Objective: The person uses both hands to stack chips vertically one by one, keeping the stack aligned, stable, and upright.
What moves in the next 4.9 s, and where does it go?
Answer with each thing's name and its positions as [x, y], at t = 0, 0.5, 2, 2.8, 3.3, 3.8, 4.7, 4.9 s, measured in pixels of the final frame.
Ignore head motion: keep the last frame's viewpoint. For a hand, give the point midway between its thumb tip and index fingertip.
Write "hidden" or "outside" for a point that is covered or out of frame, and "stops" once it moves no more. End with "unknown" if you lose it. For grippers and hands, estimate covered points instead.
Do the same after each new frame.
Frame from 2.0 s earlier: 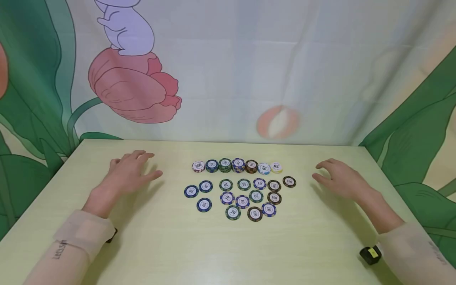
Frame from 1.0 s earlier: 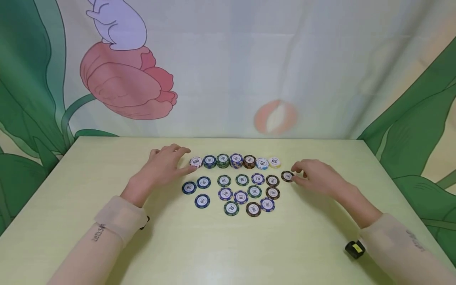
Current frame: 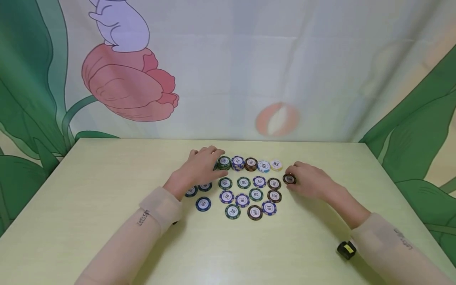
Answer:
brown poker chip: [289, 179] [289, 179] [289, 173] [264, 166] [257, 164] [254, 163] stops
left hand: [221, 160] [234, 159] [241, 162] stops
right hand: [276, 177] [277, 177] [277, 172] [254, 165] [249, 163] stops

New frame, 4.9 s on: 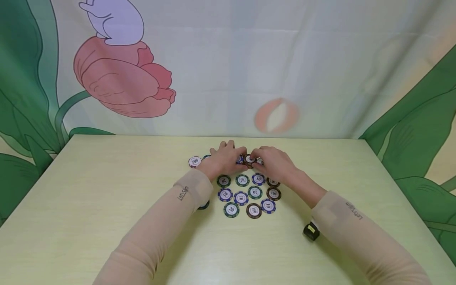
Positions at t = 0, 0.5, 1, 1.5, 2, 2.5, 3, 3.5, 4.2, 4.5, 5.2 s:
brown poker chip: [273, 183] [273, 183] [273, 183] [273, 183] [275, 179] [275, 178] [273, 174] [263, 165] [255, 160] [253, 160] [251, 159]
right hand: [245, 160] [245, 159] [256, 165] [265, 176] [267, 174] [268, 177] [265, 175] [255, 165] [247, 160] stops

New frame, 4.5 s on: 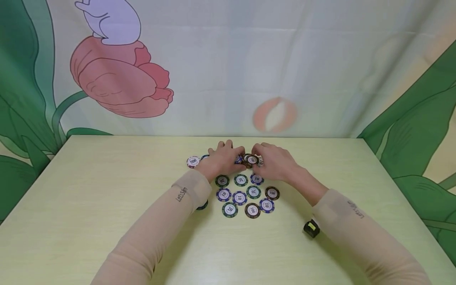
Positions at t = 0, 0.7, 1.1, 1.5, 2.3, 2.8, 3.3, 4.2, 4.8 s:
brown poker chip: [272, 193] [272, 193] [272, 193] [272, 193] [272, 193] [272, 193] [272, 192] [272, 182] [270, 178]
right hand: [246, 158] [246, 159] [244, 159] [243, 158] [245, 158] [257, 174] [262, 183] [262, 178] [263, 177]

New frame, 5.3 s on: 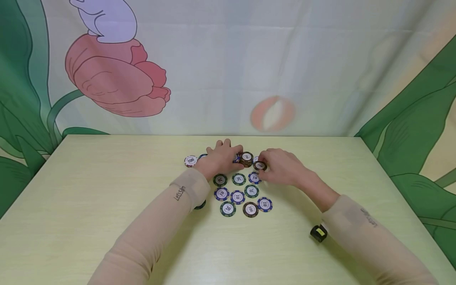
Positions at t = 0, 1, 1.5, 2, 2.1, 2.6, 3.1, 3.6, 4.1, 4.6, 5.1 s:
brown poker chip: [260, 165] [252, 158] [249, 156] stops
right hand: [252, 165] [244, 158] [244, 158] [244, 158] [244, 158] [242, 157] [245, 160] [253, 177] [259, 194] [256, 197] [256, 199]

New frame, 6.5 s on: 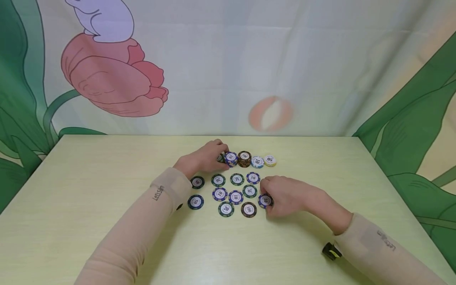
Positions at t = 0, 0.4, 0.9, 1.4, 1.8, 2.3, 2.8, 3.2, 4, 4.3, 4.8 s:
purple poker chip: [266, 201] [262, 191] [254, 183] [243, 171] [239, 166] [236, 162] [232, 160] [232, 159] stops
right hand: [259, 195] [255, 187] [247, 180] [238, 169] [234, 165] [230, 162] [228, 160] [229, 160] [229, 157] [228, 157] [237, 164]

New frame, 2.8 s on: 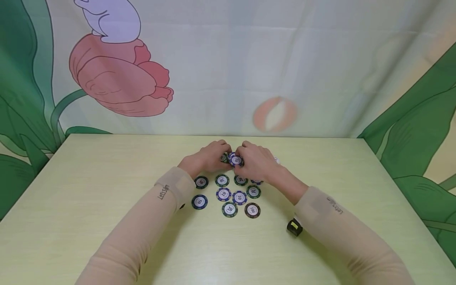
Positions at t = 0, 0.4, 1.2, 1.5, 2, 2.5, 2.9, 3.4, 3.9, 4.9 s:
purple poker chip: [256, 182] [256, 182] [256, 182] [256, 182] [256, 182] [256, 182] [257, 178] [257, 179] [256, 178] [241, 164]
right hand: [231, 160] [233, 161] [233, 157] [232, 157] [241, 165] [251, 175] [250, 176] [250, 176] [250, 175] [237, 163]

